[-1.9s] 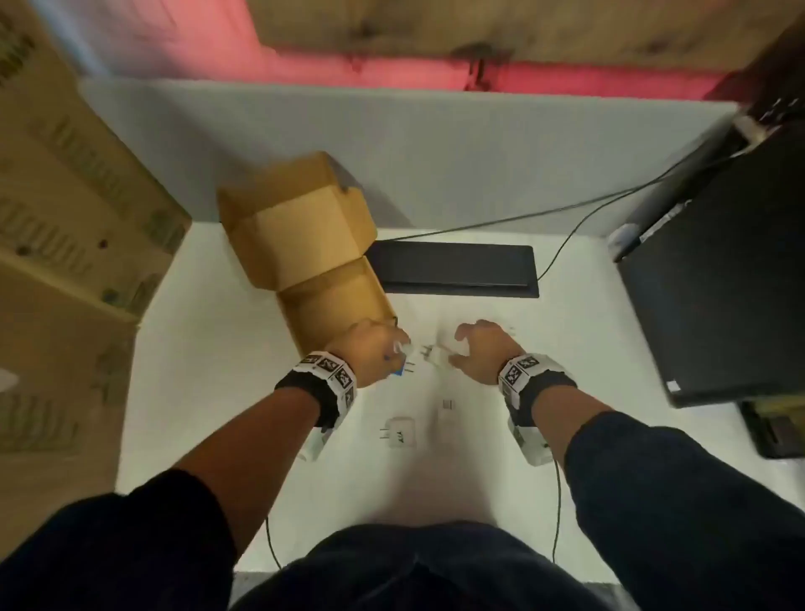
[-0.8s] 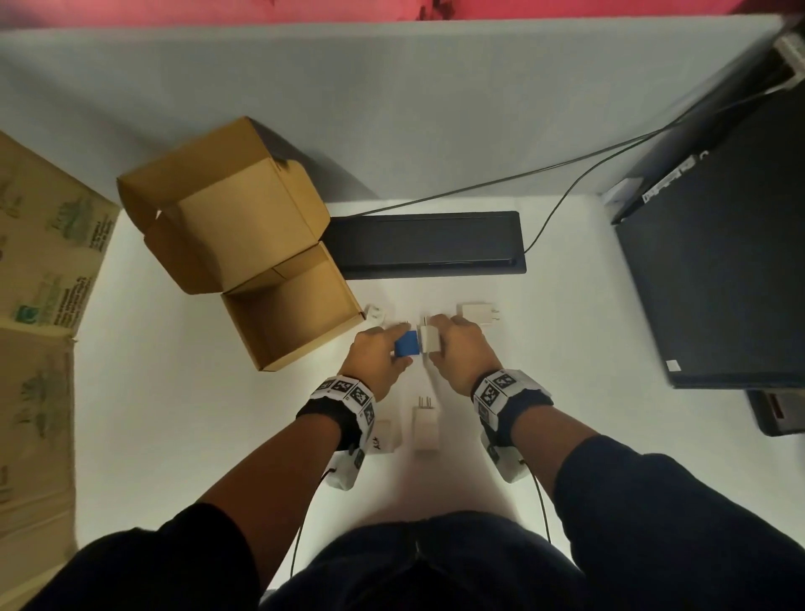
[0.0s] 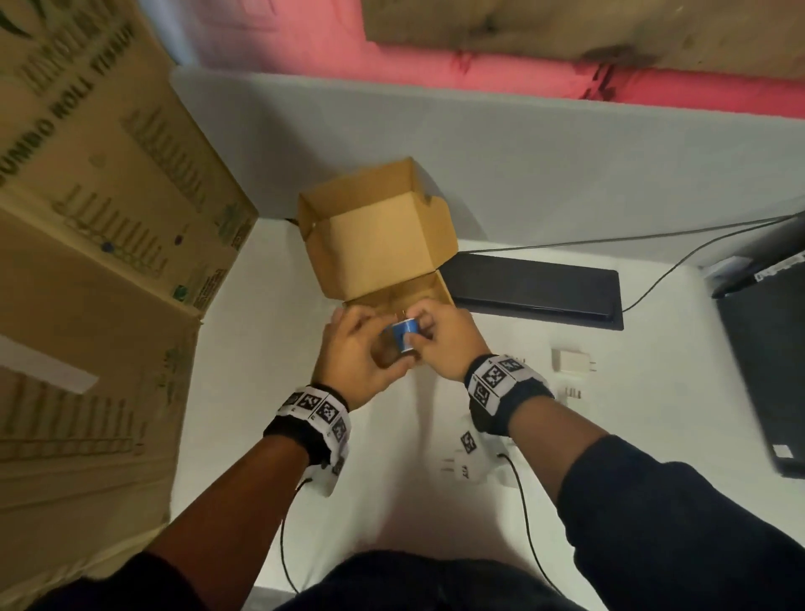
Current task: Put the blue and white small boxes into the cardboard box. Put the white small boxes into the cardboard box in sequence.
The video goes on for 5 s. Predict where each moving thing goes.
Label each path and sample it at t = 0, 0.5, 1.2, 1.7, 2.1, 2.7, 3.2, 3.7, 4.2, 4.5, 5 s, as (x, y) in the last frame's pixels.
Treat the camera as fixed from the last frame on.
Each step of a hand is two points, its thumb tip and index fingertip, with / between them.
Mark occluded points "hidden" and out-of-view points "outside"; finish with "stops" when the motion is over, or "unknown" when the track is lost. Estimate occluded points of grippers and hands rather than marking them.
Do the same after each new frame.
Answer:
brown cardboard box with hinged lid: (392, 285) (397, 296) (411, 307) (429, 340) (422, 339) (426, 333) (430, 338) (430, 335) stops
blue charger block: (405, 334) (380, 315) (381, 328) (390, 363) (388, 363) (391, 356) (393, 359) (394, 358) (400, 354) stops
white charger with black lettering: (469, 467) (469, 467) (469, 467) (458, 463) (426, 371) (415, 355) stops
white charger block: (572, 362) (572, 362) (572, 362) (572, 362) (572, 362) (572, 362) (572, 362) (572, 362) (584, 356) (540, 319) (442, 352)
left hand: (406, 359)/(391, 328) (366, 318)/(366, 308) (381, 328)/(374, 314) (386, 362)/(382, 349) (387, 363)/(384, 347) (394, 355)/(388, 340) (396, 351)/(371, 339) (390, 359)/(388, 348) (410, 357)/(404, 350) stops
right hand: (410, 337)/(408, 322) (383, 318)/(390, 314) (444, 346)/(442, 346) (455, 483)/(445, 449) (410, 379)/(423, 364) (413, 368)/(418, 358) (487, 344)/(486, 346) (504, 383)/(522, 356) (562, 375)/(565, 353) (517, 338)/(520, 319) (450, 360)/(441, 345)

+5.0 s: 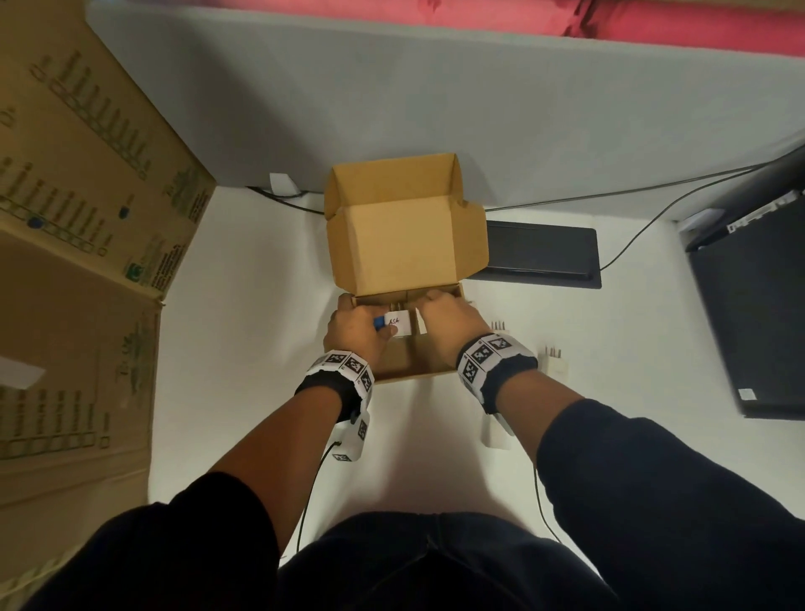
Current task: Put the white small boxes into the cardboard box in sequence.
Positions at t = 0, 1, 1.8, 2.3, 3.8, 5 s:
white charger block: (553, 367) (538, 343) (498, 318) (437, 316) (443, 306) (443, 306)
long white charger block: (496, 432) (496, 432) (496, 432) (496, 432) (506, 421) (389, 345)
left hand: (394, 327)/(385, 317) (391, 340)/(385, 322) (414, 349)/(424, 321) (410, 348)/(423, 321) (433, 383)/(438, 355) (376, 348)/(376, 311)
right hand: (431, 327)/(420, 313) (531, 337)/(532, 326) (484, 333)/(496, 297) (440, 323)/(439, 313) (508, 445)/(496, 395) (384, 352)/(403, 338)

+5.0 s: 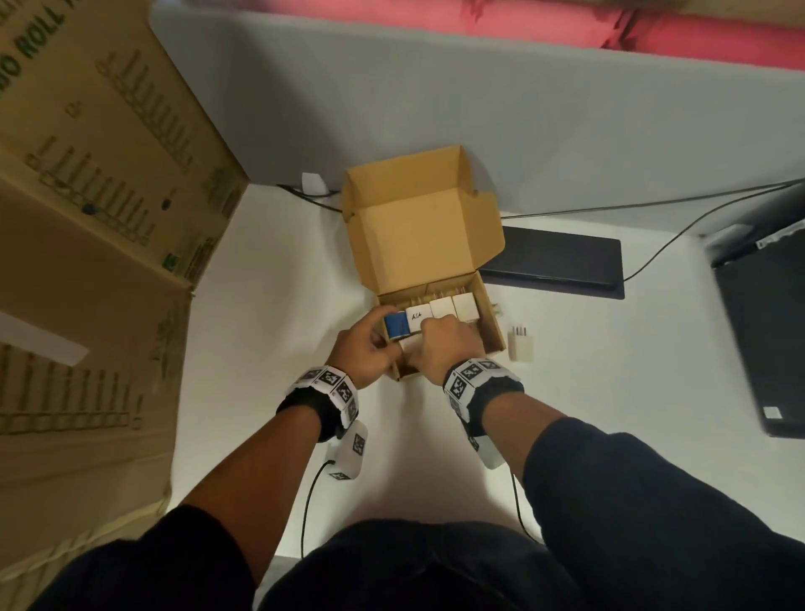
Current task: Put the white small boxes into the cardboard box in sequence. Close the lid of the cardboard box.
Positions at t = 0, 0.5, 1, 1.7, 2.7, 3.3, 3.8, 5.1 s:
white charger block: (521, 346) (521, 346) (516, 351) (442, 345) (452, 340) stops
small white plug adapter: (497, 310) (497, 310) (497, 310) (497, 310) (504, 315) (469, 345) (436, 348) (409, 364)
left hand: (399, 346)/(400, 310) (404, 341)/(398, 317) (403, 345)/(403, 320) (401, 347)/(404, 320) (413, 347)/(412, 328) (432, 349)/(446, 345) (398, 343)/(407, 324) (374, 308)/(366, 289)
right hand: (406, 351)/(425, 338) (447, 322)/(452, 331) (513, 359)/(510, 336) (435, 340)/(450, 331) (501, 320)/(500, 316) (473, 348)/(458, 337) (441, 356)/(425, 343) (469, 297)/(461, 295)

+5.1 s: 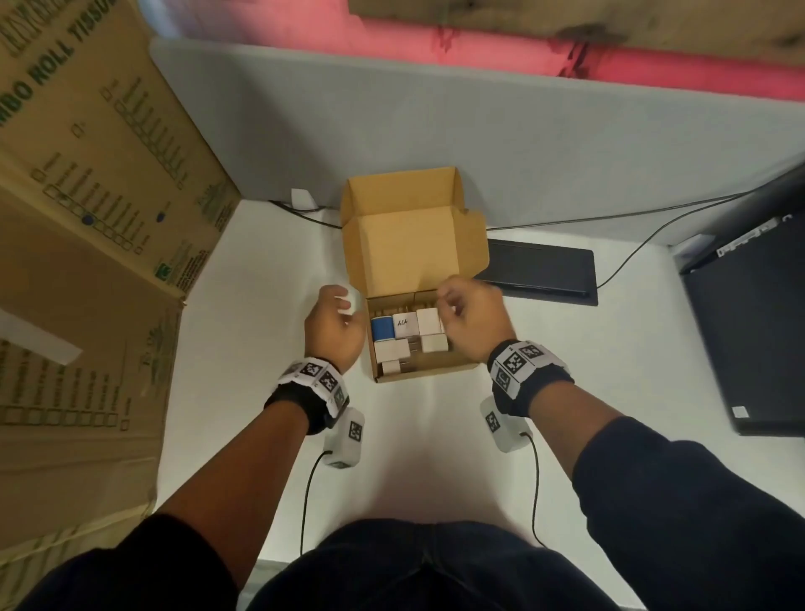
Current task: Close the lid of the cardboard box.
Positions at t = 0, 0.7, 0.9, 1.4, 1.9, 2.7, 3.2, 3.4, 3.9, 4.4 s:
brown cardboard box with hinged lid: (418, 302) (425, 326) (427, 340) (422, 349) (425, 353) (424, 347) (424, 343) (425, 342) (422, 338) (437, 337)
left hand: (357, 314)/(350, 296) (330, 270)/(371, 278) (355, 294)/(389, 311) (377, 371)/(364, 369) (385, 380)/(377, 387) (384, 377)/(379, 365) (384, 372)/(378, 358) (386, 375)/(380, 359) (396, 386)/(389, 318) (405, 382)/(442, 321)
right hand: (445, 302)/(438, 300) (497, 286)/(475, 282) (483, 308)/(470, 312) (482, 378)/(489, 367) (482, 393)/(486, 390) (483, 389)/(476, 366) (485, 379)/(472, 374) (484, 378)/(472, 371) (471, 371)/(463, 322) (479, 379)/(466, 344)

